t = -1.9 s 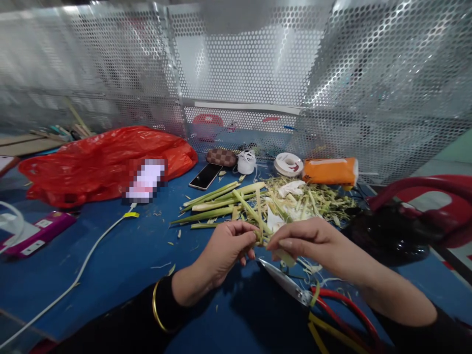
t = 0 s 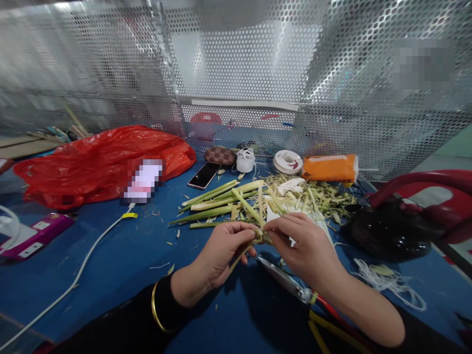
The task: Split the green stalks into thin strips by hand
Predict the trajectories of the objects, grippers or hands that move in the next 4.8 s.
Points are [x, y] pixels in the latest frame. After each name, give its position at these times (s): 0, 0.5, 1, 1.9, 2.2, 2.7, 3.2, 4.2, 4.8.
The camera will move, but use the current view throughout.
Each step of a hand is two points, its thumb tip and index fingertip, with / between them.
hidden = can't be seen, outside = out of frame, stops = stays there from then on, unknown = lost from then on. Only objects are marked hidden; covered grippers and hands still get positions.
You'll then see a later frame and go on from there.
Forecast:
pale green split leaf strip: [260, 235] [262, 236] [260, 236] [257, 228] [256, 228] [258, 229] [261, 240] [265, 246] [261, 244]
left hand: [260, 233]/[260, 234] [263, 231]/[262, 236] [263, 231]/[266, 238] [257, 222]/[259, 229] [255, 219]/[258, 224] [259, 222]/[257, 235] [266, 233]/[265, 247] [280, 259]/[277, 270] [267, 236]/[267, 243]
right hand: [274, 229]/[265, 235] [273, 229]/[266, 238] [267, 231]/[265, 236] [271, 228]/[269, 225] [269, 228]/[261, 231] [262, 230]/[262, 228] [268, 224]/[263, 226] [266, 231]/[259, 229] [281, 208]/[275, 215]

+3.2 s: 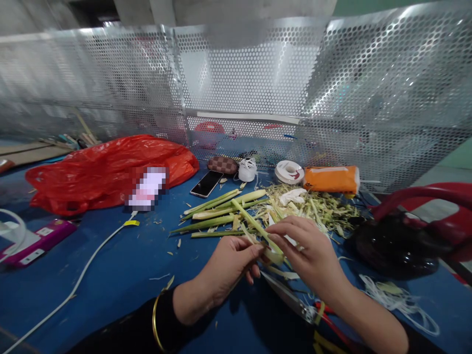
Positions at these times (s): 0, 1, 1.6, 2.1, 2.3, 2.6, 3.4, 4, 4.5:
pale green split leaf strip: [264, 252] [267, 259] [263, 256] [266, 254] [269, 254] [262, 247] [259, 243] [256, 237] [257, 238]
left hand: [269, 244]/[268, 259] [283, 273]/[280, 284] [269, 248]/[269, 256] [271, 250]/[272, 258] [272, 251]/[274, 256] [265, 242]/[266, 249] [267, 244]/[267, 239] [262, 237]/[257, 225] [269, 243]/[265, 239]
right hand: [271, 235]/[266, 238] [269, 243]/[262, 240] [283, 219]/[277, 226] [263, 236]/[269, 246] [270, 227]/[278, 241] [279, 221]/[280, 229] [256, 251]/[262, 265] [263, 250]/[266, 259] [268, 240]/[265, 249]

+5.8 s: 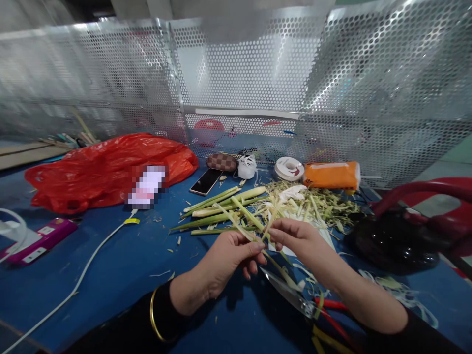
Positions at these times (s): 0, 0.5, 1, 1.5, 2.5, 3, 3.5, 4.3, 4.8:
pale green split leaf strip: [263, 244] [264, 251] [261, 262] [267, 261] [258, 234] [254, 234] [251, 231] [254, 235] [257, 235]
left hand: [269, 245]/[266, 252] [269, 250]/[271, 260] [279, 275]/[275, 289] [278, 270]/[276, 285] [256, 226]/[263, 229] [262, 235]/[264, 229] [258, 230]/[259, 221] [262, 232]/[258, 236] [259, 230]/[256, 232]
right hand: [268, 231]/[269, 241] [270, 225]/[276, 244] [253, 254]/[258, 258] [264, 238]/[263, 246] [278, 228]/[277, 233] [254, 249]/[256, 260] [262, 246]/[264, 256] [275, 242]/[271, 252] [272, 238]/[270, 249]

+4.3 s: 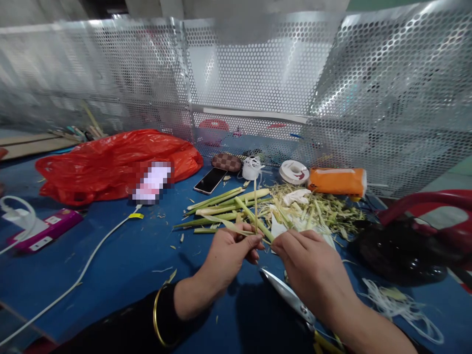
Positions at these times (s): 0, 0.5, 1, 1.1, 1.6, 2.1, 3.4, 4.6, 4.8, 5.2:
pale green split leaf strip: [258, 236] [262, 237] [264, 243] [266, 247] [266, 258] [268, 260] [264, 250] [263, 240] stops
left hand: [267, 234]/[262, 237] [264, 231]/[260, 234] [268, 239]/[267, 242] [274, 248]/[273, 250] [278, 263]/[275, 271] [278, 260]/[275, 270] [271, 268]/[274, 274] [266, 235]/[266, 239] [268, 237]/[265, 240] [267, 240]/[269, 245]
right hand: [279, 244]/[275, 255] [277, 240]/[274, 251] [271, 239]/[272, 249] [272, 232]/[273, 242] [270, 236]/[276, 250] [268, 235]/[274, 247] [265, 246]/[267, 250] [270, 245]/[277, 259] [273, 246]/[282, 262] [274, 241]/[276, 252]

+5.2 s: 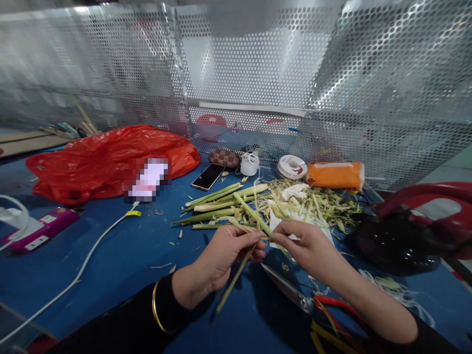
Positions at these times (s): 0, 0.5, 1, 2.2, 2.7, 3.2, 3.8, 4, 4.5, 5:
pale green split leaf strip: [262, 236] [265, 249] [265, 247] [259, 236] [259, 234] [265, 245] [262, 233] [262, 229] [262, 233] [288, 220]
left hand: [265, 234]/[266, 239] [273, 246]/[274, 254] [272, 242]/[274, 252] [264, 233]/[259, 235] [260, 230]/[258, 230] [274, 252]/[270, 252] [271, 223]/[265, 230] [267, 228]/[263, 235] [272, 239]/[272, 242] [264, 222]/[267, 228]
right hand: [271, 235]/[274, 246] [266, 231]/[271, 239] [265, 228]/[269, 238] [270, 237]/[274, 248] [270, 240]/[272, 246] [268, 227]/[274, 240] [274, 220]/[268, 223] [263, 224]/[263, 225] [262, 224]/[265, 233] [295, 204]/[297, 218]

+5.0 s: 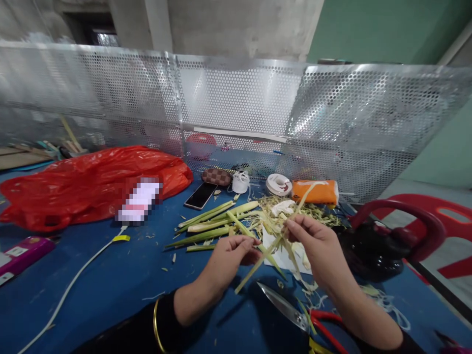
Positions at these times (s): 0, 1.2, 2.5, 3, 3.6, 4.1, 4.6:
pale green split leaf strip: [281, 237] [277, 237] [270, 255] [259, 242] [260, 245] [258, 252] [249, 251]
left hand: [260, 239]/[263, 246] [237, 220]/[240, 227] [276, 271]/[285, 272] [257, 243]/[259, 235] [259, 242]/[257, 242] [263, 253]/[260, 256] [251, 238]/[248, 239]
right hand: [286, 221]/[289, 234] [278, 231]/[284, 247] [275, 243]/[272, 250] [273, 242]/[270, 236] [274, 239]/[271, 244] [277, 238]/[268, 238] [252, 266]/[258, 282]

